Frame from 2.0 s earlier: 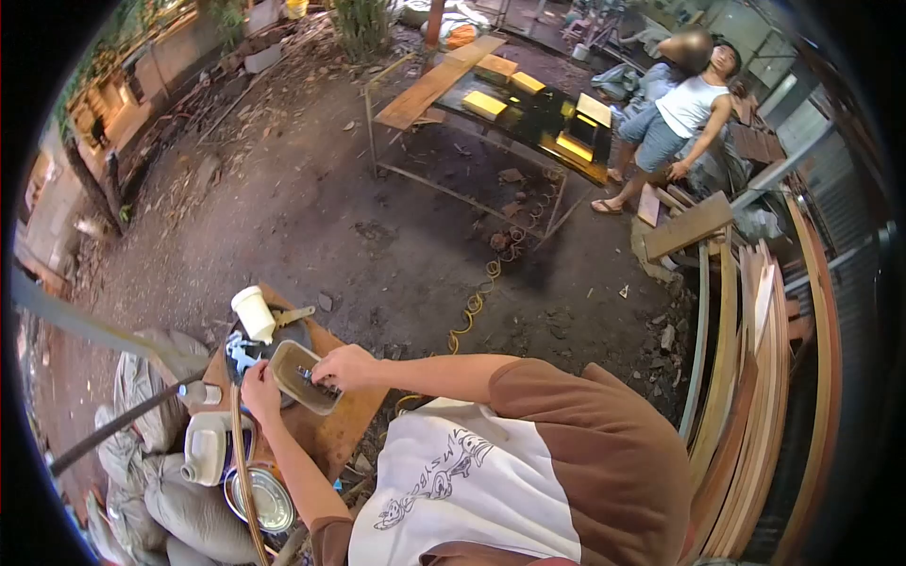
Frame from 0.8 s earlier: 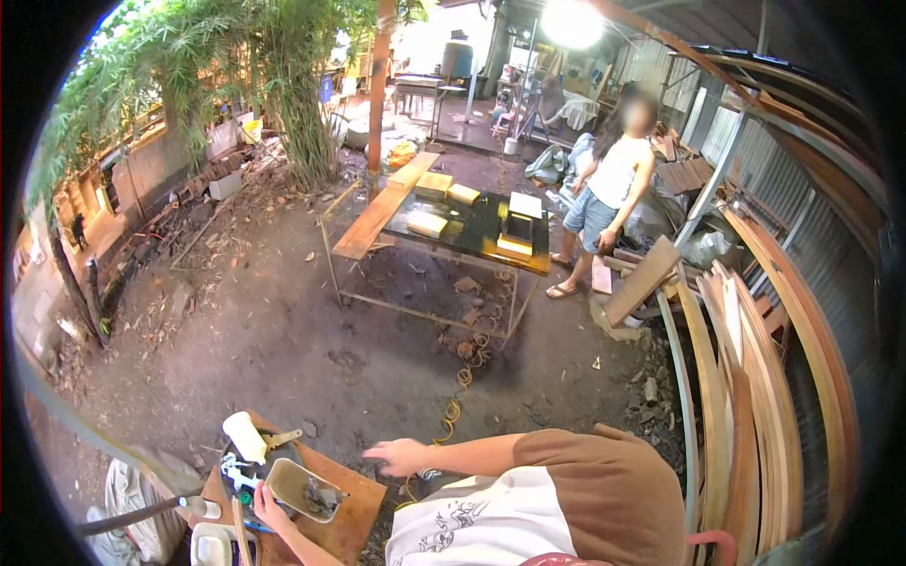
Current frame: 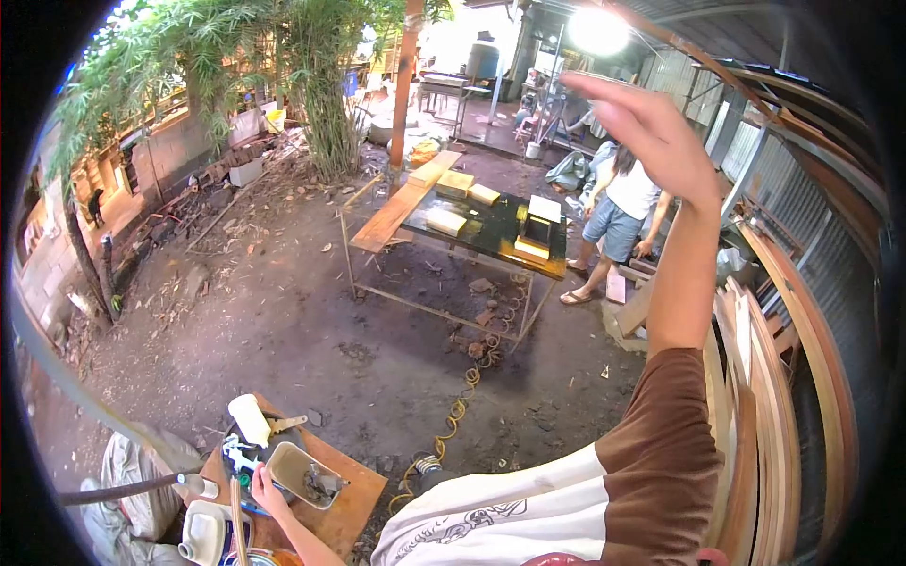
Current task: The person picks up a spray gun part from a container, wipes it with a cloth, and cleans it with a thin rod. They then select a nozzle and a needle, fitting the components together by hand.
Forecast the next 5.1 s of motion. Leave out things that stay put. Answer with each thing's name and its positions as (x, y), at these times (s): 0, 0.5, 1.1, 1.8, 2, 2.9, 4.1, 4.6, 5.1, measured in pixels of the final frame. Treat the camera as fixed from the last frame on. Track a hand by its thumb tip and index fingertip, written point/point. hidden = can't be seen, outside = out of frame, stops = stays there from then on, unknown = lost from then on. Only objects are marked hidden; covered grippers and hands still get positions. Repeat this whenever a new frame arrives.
left hand: (261, 466)/(261, 460) (267, 469)/(258, 462) (390, 459)/(390, 445) (426, 496)/(423, 496) (426, 497)/(425, 496) (395, 451)/(396, 444) unknown
right hand: (597, 107)/(570, 80) (452, 438)/(463, 439) (440, 476)/(440, 474) (449, 479)/(446, 477) (451, 477)/(447, 477) (470, 482)/(475, 481) unknown

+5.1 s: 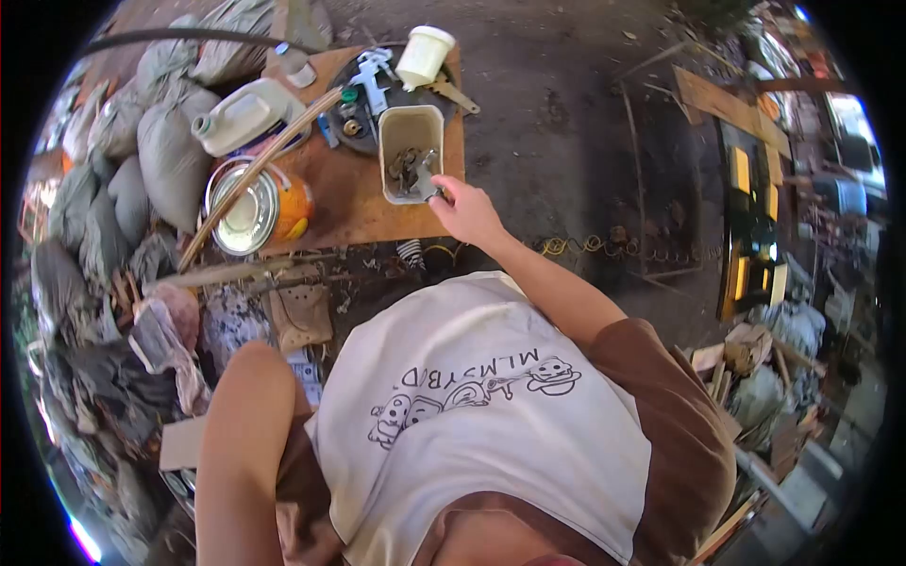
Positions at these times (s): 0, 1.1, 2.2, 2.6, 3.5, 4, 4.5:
flat grey metal tool: (428, 181) (412, 171) (412, 164) stops
right hand: (432, 198)/(436, 181) (423, 184)/(421, 168) (425, 184)/(418, 169) (421, 182)/(415, 166) (423, 175)/(416, 161) stops

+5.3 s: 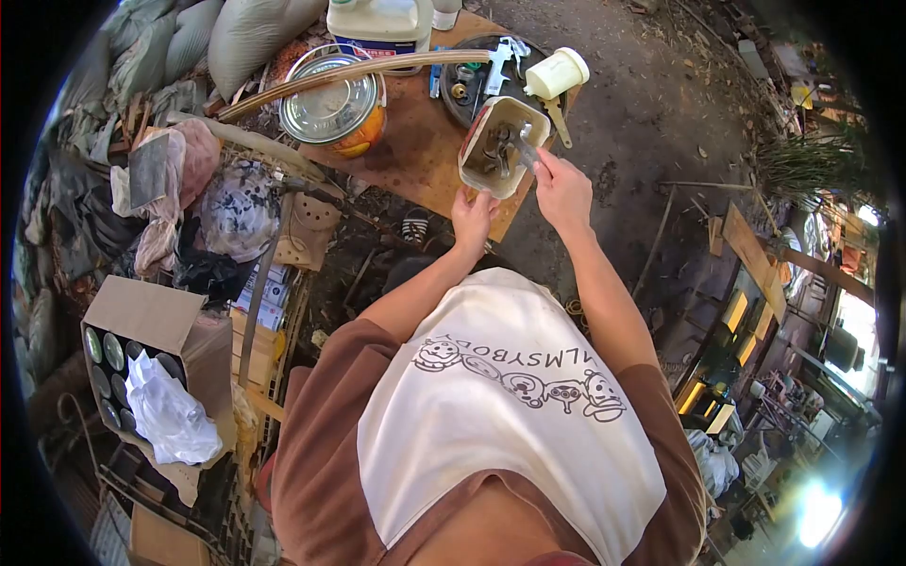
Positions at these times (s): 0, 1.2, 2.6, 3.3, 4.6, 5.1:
beige plastic tub: (503, 146) (503, 146) (463, 125) stops
flat grey metal tool: (524, 147) (507, 135) (477, 121) (478, 112) (501, 122) (514, 112)
left hand: (487, 185)/(478, 178) (488, 184)/(475, 176) (442, 162)/(435, 153) (447, 164)/(434, 159) (455, 172)/(451, 167) (456, 174)/(446, 163)
right hand: (538, 161)/(538, 145) (522, 152)/(519, 137) (484, 129)/(485, 118) (489, 110)/(490, 102) (497, 139)/(499, 125) (522, 119)/(522, 107)

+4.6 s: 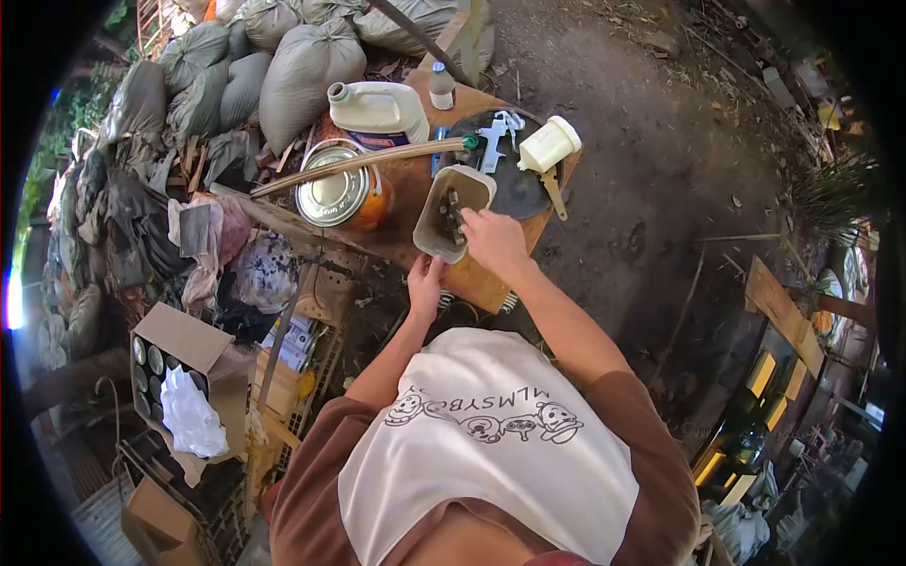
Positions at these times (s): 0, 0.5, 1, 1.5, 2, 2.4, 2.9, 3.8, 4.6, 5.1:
flat grey metal tool: (457, 214) (450, 203) (403, 215) stops
thin metal rod: hidden hidden hidden hidden hidden hidden (433, 228) hidden (459, 208) (456, 210)
right hand: (463, 226)/(467, 212) (475, 209)/(480, 196) (466, 161)/(468, 159) (476, 160)/(479, 157) (473, 161)/(470, 160) (484, 148)/(481, 147) (463, 226)/(464, 221) (451, 238)/(452, 232) (486, 200)/(489, 199) (487, 202)/(488, 200)

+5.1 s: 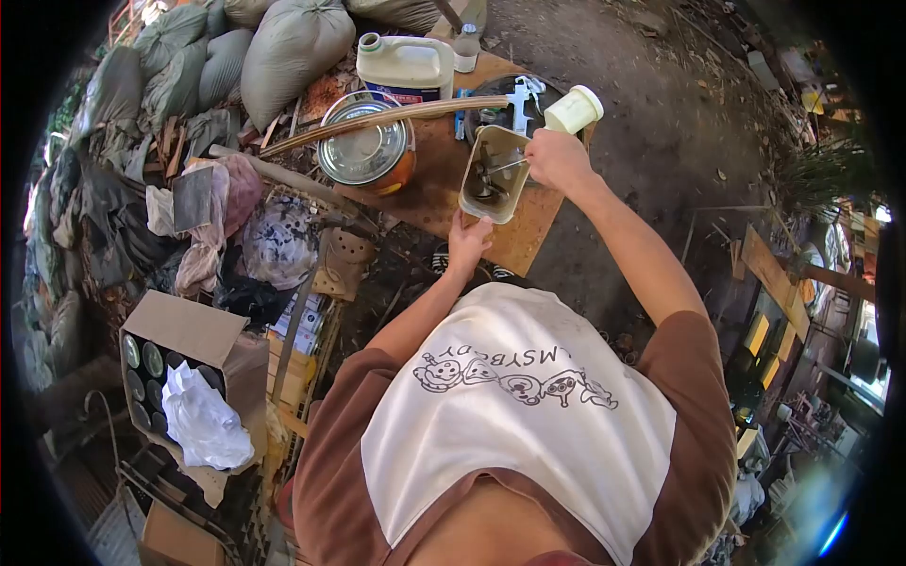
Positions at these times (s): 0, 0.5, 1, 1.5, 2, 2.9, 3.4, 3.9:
right hand: (540, 158)/(539, 157) (538, 147)/(539, 141) (533, 147)/(535, 141) (502, 197)/(504, 190) (492, 207)/(496, 192) (494, 200)/(496, 192) (498, 191)/(499, 187) (493, 199)/(494, 192)

